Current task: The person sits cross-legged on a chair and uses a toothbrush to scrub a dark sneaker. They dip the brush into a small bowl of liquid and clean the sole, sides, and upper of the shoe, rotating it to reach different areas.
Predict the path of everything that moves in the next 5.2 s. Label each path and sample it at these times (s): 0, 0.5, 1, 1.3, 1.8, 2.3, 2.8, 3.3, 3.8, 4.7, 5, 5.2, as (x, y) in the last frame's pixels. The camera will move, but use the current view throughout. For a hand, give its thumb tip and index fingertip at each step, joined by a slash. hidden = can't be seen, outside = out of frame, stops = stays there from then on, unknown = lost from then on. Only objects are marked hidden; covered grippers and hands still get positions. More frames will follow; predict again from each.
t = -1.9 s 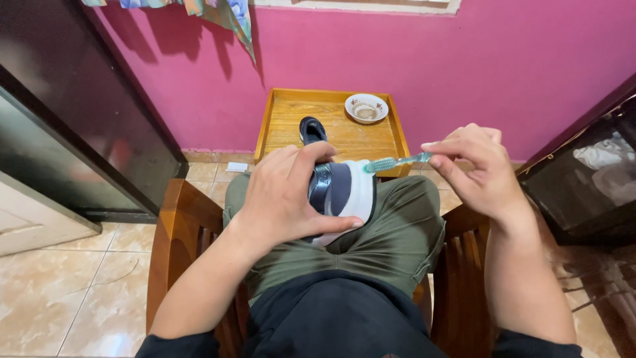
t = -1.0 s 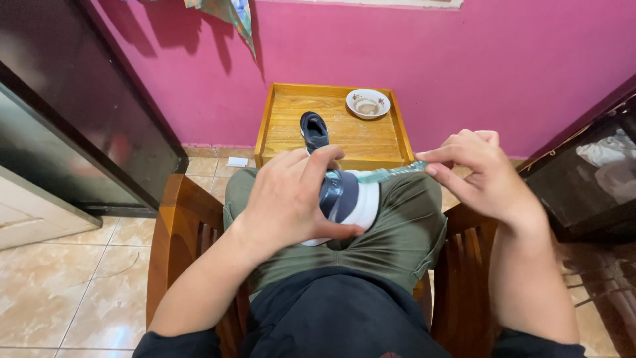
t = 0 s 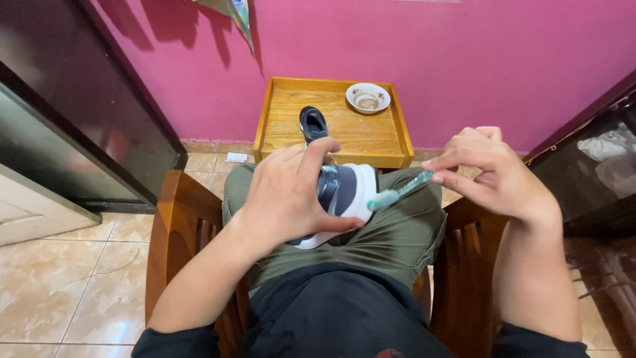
navy sneaker with white midsole: (339, 199) (335, 193) (330, 190) (325, 184) (319, 185) (324, 189) (321, 204) (316, 211) (314, 205) (311, 206) (314, 205) (316, 210)
teal toothbrush: (403, 190) (400, 178) (399, 165) (393, 182) (396, 171) (389, 183) (384, 190) (391, 181) (397, 164) (366, 187) (366, 181) (361, 191)
left hand: (358, 226)/(331, 152) (356, 219)/(327, 146) (355, 212)/(321, 141) (352, 202)/(327, 145) (350, 196)/(318, 144) (352, 208)/(321, 152) (343, 174)/(325, 151) (341, 170)/(324, 158) (334, 158)/(319, 152) (329, 152)/(320, 153) stops
right hand: (431, 180)/(427, 172) (430, 172)/(422, 167) (424, 173)/(418, 165) (419, 179)/(415, 173) (423, 165)/(421, 157) (421, 175)/(416, 166) (414, 180)/(410, 172) (421, 183)/(417, 170) (427, 168)/(420, 153) (402, 179)/(396, 163) (403, 169)/(401, 155) (392, 182)/(390, 168)

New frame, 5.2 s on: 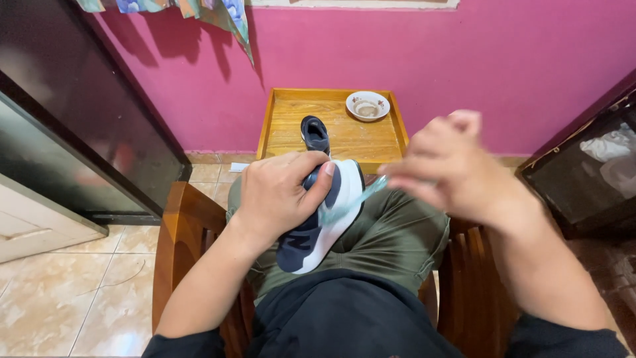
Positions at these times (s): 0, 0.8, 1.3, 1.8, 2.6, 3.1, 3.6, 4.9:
navy sneaker with white midsole: (317, 216) (313, 206) (320, 207) (309, 211) (309, 205) (334, 210) (360, 192) (331, 211)
teal toothbrush: (362, 196) (386, 151) (371, 199) (364, 185) (369, 192) (422, 171) (459, 136) (370, 212)
left hand: (327, 160)/(324, 163) (320, 155)/(317, 157) (331, 165)/(327, 163) (317, 153)/(312, 158) (312, 151)/(313, 151) (331, 169)/(335, 165) (356, 181)/(327, 176) (343, 176)/(312, 200)
right hand: (391, 186)/(389, 173) (409, 160)/(412, 150) (405, 186)/(403, 174) (386, 180)/(388, 169) (396, 177)/(394, 168) (357, 248)/(388, 191) (386, 192)/(410, 160) (379, 209)/(413, 184)

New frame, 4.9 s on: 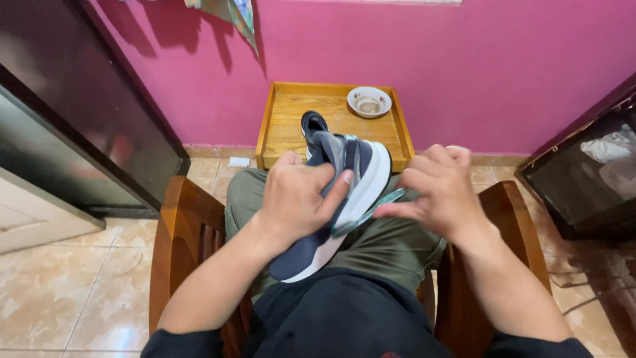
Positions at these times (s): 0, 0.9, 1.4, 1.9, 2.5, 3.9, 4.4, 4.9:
navy sneaker with white midsole: (333, 211) (329, 213) (327, 206) (324, 190) (323, 196) (326, 205) (325, 205) (323, 187)
teal toothbrush: (372, 212) (427, 157) (412, 155) (354, 219) (407, 160) (404, 168) (382, 186) (341, 229)
left hand: (346, 175)/(314, 199) (345, 175)/(313, 199) (334, 162)/(304, 189) (327, 151)/(297, 180) (332, 152)/(302, 179) (339, 168)/(305, 194) (337, 163)/(307, 189) (330, 149)/(301, 175)
right hand: (381, 209)/(417, 184) (429, 165)/(464, 150) (409, 162)/(438, 153) (362, 216)/(392, 197) (405, 171)/(436, 157) (415, 167)/(438, 155) (384, 190)/(411, 172) (344, 226)/(377, 209)

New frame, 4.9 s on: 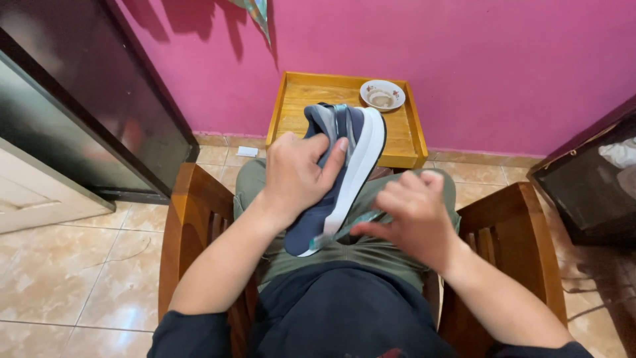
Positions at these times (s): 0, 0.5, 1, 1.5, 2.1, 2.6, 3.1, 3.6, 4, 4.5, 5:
navy sneaker with white midsole: (336, 183) (336, 186) (337, 190) (338, 189) (304, 127) (366, 136) (359, 157) (334, 159) (325, 164) (324, 161) (322, 157)
teal toothbrush: (352, 226) (362, 220) (412, 163) (399, 172) (391, 164) (505, 112) (499, 115) (430, 129) (418, 140) (413, 138) (365, 173)
left hand: (345, 145)/(315, 170) (342, 145)/(310, 171) (345, 150)/(312, 175) (344, 145)/(315, 170) (244, 103)/(264, 121) (351, 181)/(345, 151) (380, 173)/(386, 143) (315, 185)/(323, 160) (338, 183)/(337, 159) (343, 185)/(337, 164) (349, 178)/(349, 154)
right hand: (355, 223)/(389, 207) (368, 218)/(397, 198) (410, 175)/(442, 160) (396, 182)/(427, 166) (363, 213)/(383, 182) (411, 160)/(451, 137) (456, 161)/(465, 103) (434, 158)/(410, 154) (417, 158)/(404, 154) (412, 154)/(401, 153) (378, 183)/(383, 175)

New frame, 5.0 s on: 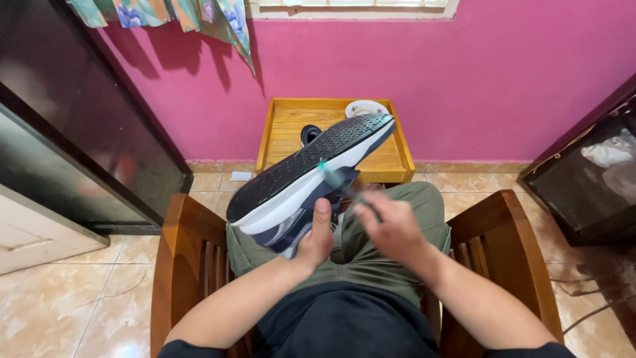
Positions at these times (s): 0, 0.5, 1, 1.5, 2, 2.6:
navy sneaker with white midsole: (306, 181) (310, 180) (314, 175) (307, 177) (302, 183) (289, 177)
teal toothbrush: (351, 192) (360, 189) (397, 152) (402, 145) (387, 176) (388, 174)
left hand: (333, 200)/(333, 175) (359, 202)/(328, 165) (344, 201)/(349, 162) (296, 199)/(285, 165) (255, 218)/(227, 186) (289, 176)/(247, 145)
right hand: (364, 201)/(368, 193) (372, 197)/(365, 190) (394, 180)/(383, 184) (407, 166)/(398, 166) (406, 182)/(399, 185) (411, 182)/(407, 184)

